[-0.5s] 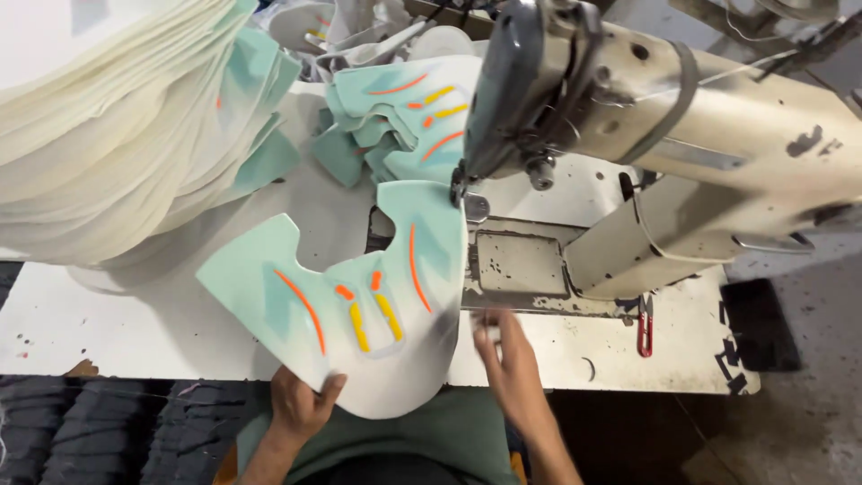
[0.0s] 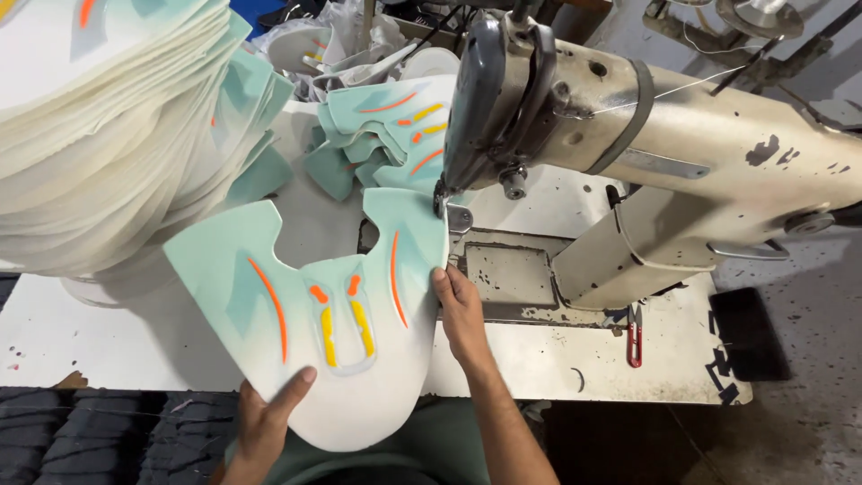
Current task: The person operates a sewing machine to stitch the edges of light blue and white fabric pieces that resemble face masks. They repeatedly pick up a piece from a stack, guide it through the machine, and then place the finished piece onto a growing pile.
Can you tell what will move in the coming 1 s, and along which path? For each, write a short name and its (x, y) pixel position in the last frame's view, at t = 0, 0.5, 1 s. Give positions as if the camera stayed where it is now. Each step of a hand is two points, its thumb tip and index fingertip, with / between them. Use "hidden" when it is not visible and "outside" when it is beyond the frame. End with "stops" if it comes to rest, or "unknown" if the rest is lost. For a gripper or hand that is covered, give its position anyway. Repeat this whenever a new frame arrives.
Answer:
mint and white fabric piece with orange and yellow stripes: (339, 313) (342, 285) (359, 284)
left hand: (307, 376)/(304, 350) (305, 344)/(303, 332) (323, 333)/(317, 324)
right hand: (438, 268)/(422, 271) (445, 268)/(426, 275) (458, 344)/(448, 369)

